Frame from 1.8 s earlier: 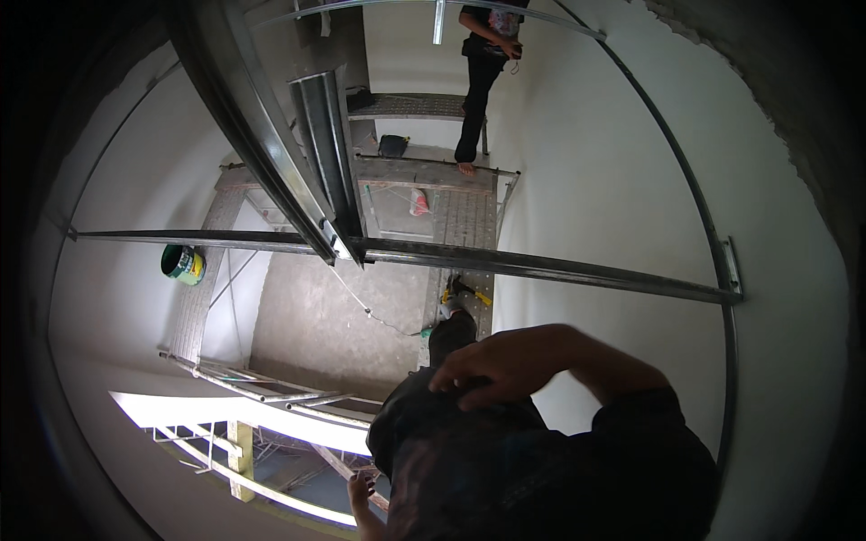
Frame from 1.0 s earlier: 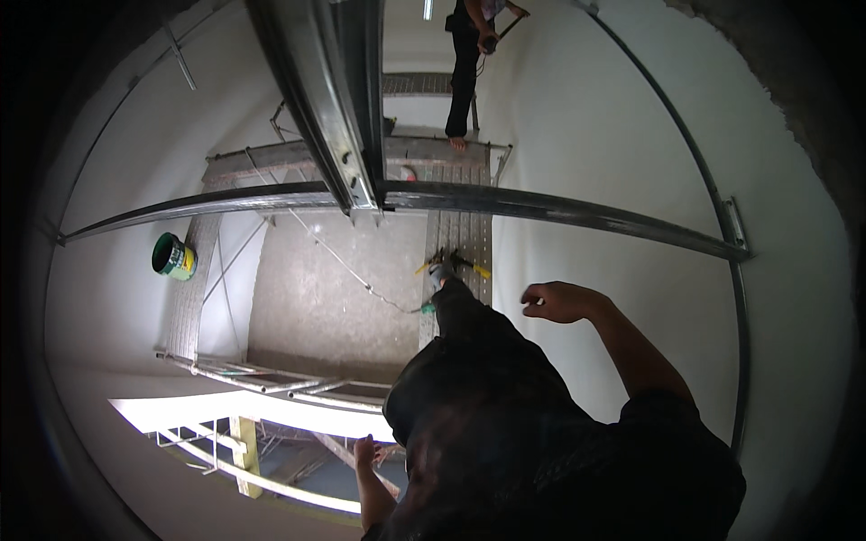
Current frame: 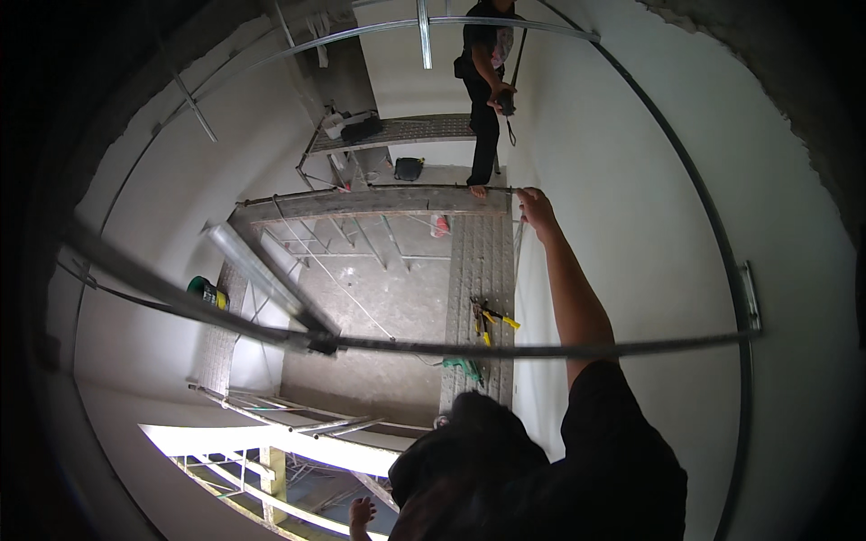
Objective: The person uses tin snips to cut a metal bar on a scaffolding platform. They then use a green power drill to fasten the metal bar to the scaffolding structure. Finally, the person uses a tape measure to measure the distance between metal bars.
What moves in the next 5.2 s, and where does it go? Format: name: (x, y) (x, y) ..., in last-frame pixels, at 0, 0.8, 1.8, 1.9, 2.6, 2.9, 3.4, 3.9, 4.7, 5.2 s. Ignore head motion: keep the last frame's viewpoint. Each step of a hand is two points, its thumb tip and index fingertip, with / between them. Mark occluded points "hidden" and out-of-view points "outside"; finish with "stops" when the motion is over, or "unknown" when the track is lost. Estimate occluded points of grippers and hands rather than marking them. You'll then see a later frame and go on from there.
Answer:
black tape measure with green blade: (506, 103) (506, 103) (470, 335) (446, 391) (402, 501) outside outside outside outside outside
left hand: (366, 496)/(370, 500) (364, 533)/(359, 539) (409, 394)/(406, 403) (412, 362)/(409, 376) (417, 451)/(414, 455) (410, 529)/(412, 539) (451, 535)/outside (498, 540)/outside outside outside
right hand: (517, 192)/(521, 192) (516, 131)/(542, 134) (486, 309)/(475, 312) (465, 356)/(455, 361) (468, 469)/(467, 465) (483, 451)/(478, 443) (510, 462)/(502, 453) (523, 478)/(511, 468) (545, 510)/(524, 503) (521, 503)/(499, 495)

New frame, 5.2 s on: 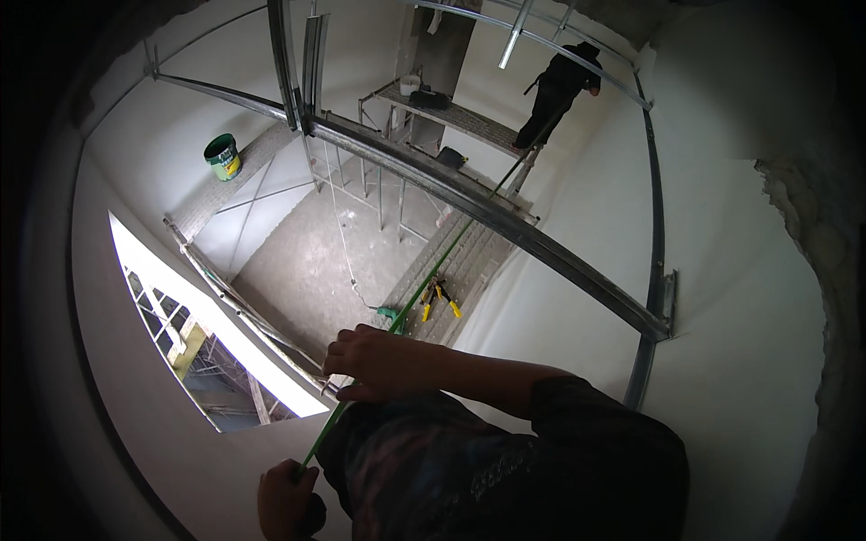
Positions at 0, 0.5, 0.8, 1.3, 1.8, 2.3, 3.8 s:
black tape measure with green blade: (311, 513) (314, 511) (319, 511) (318, 517) (309, 532) outside (295, 509)
left hand: (314, 476)/(301, 480) (320, 476)/(306, 478) (324, 476)/(310, 477) (320, 485)/(306, 486) (306, 499)/(299, 504) (291, 513)/(287, 523) (248, 509)/(258, 500)
right hand: (344, 400)/(334, 378) (371, 407)/(361, 382) (377, 408)/(373, 387) (370, 378)/(376, 368) (362, 388)/(368, 377) (334, 391)/(338, 376) (288, 352)/(299, 330)

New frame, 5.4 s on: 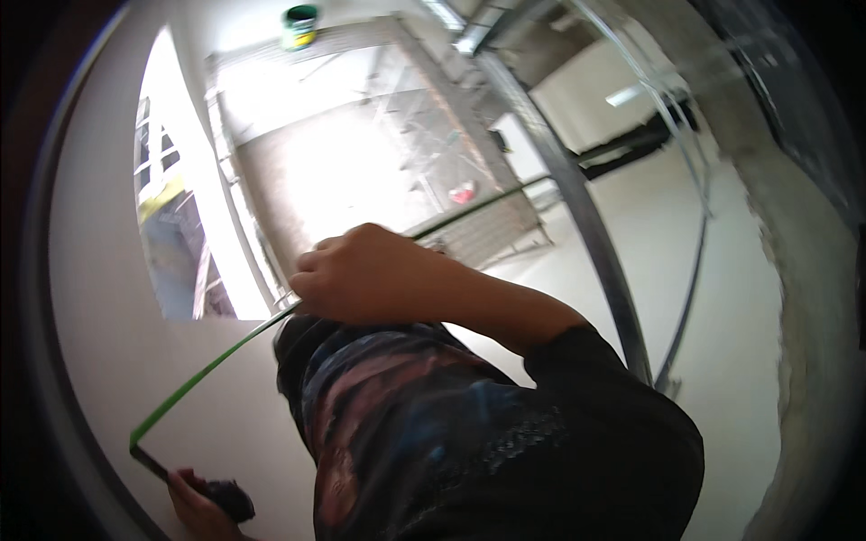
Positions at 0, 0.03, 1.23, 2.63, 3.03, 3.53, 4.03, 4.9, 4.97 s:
black tape measure with green blade: (229, 500) (235, 505) (266, 444) outside outside outside stops
left hand: (168, 475)/(186, 473) (171, 475)/(189, 474) (241, 425)/(241, 432) outside outside outside stops
right hand: (311, 312)/(327, 294) (319, 306)/(337, 288) (260, 167)/(281, 159) (287, 259)/(312, 239) (287, 258)/(312, 237) (283, 258)/(310, 236) (284, 258)/(311, 236) (278, 264)/(307, 242) (278, 266)/(307, 243)

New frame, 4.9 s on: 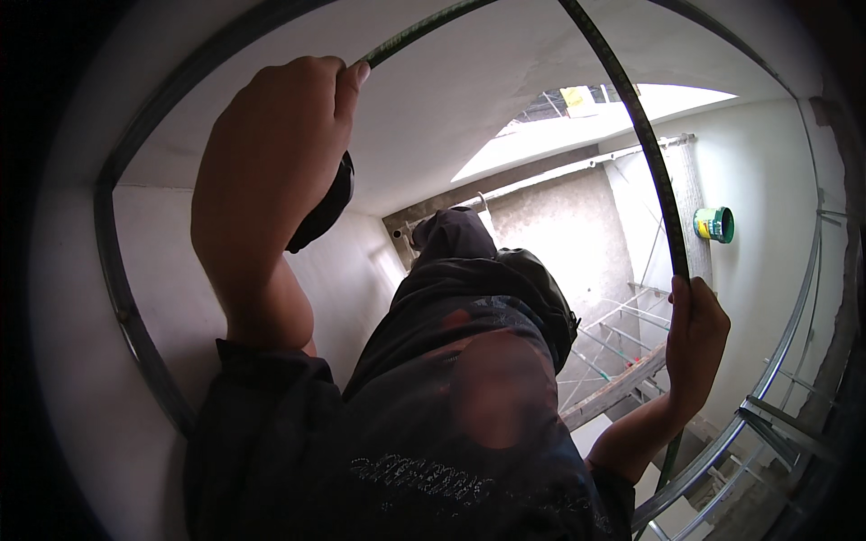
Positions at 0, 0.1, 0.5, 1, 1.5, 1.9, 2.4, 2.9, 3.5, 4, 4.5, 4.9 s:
black tape measure with green blade: (327, 202) (327, 202) (326, 198) (323, 190) (277, 195) (418, 178) (516, 179) (510, 172) (463, 151) (451, 148) (440, 145) (440, 145)
left hand: (358, 65)/(317, 111) (357, 63)/(316, 109) (355, 60)/(314, 107) (353, 53)/(313, 100) (295, 96)/(286, 100) (440, 91)/(404, 107) (554, 191)/(544, 184) (539, 182)/(530, 175) (479, 163)/(473, 155) (444, 161)/(436, 155) (433, 163)/(426, 156) (452, 159)/(446, 151)
right hand: (683, 280)/(686, 307) (682, 280)/(685, 306) (681, 277)/(684, 304) (681, 271)/(684, 298) (657, 262)/(658, 274) (643, 246)/(641, 253) (618, 265)/(618, 272) unknown

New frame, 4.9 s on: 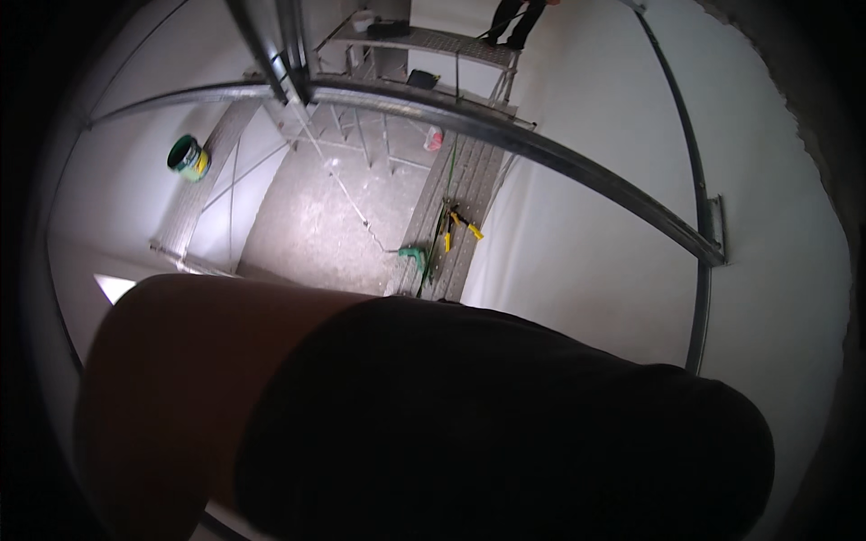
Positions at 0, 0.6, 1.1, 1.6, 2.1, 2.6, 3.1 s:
black tape measure with green blade: (381, 440) (380, 440) (380, 439) (364, 463) (339, 456) (295, 477) hidden
left hand: (382, 427)/(380, 432) (384, 420)/(382, 426) (371, 416)/(373, 426) (338, 434)/(347, 444) (296, 448)/(304, 452) (253, 474)/(254, 478) (242, 465)/(255, 476)
right hand: (151, 524)/(142, 521) outside (307, 346)/(306, 339) (390, 287)/(392, 281) (392, 270)/(395, 266) (349, 249)/(351, 248) (346, 225)/(349, 223)

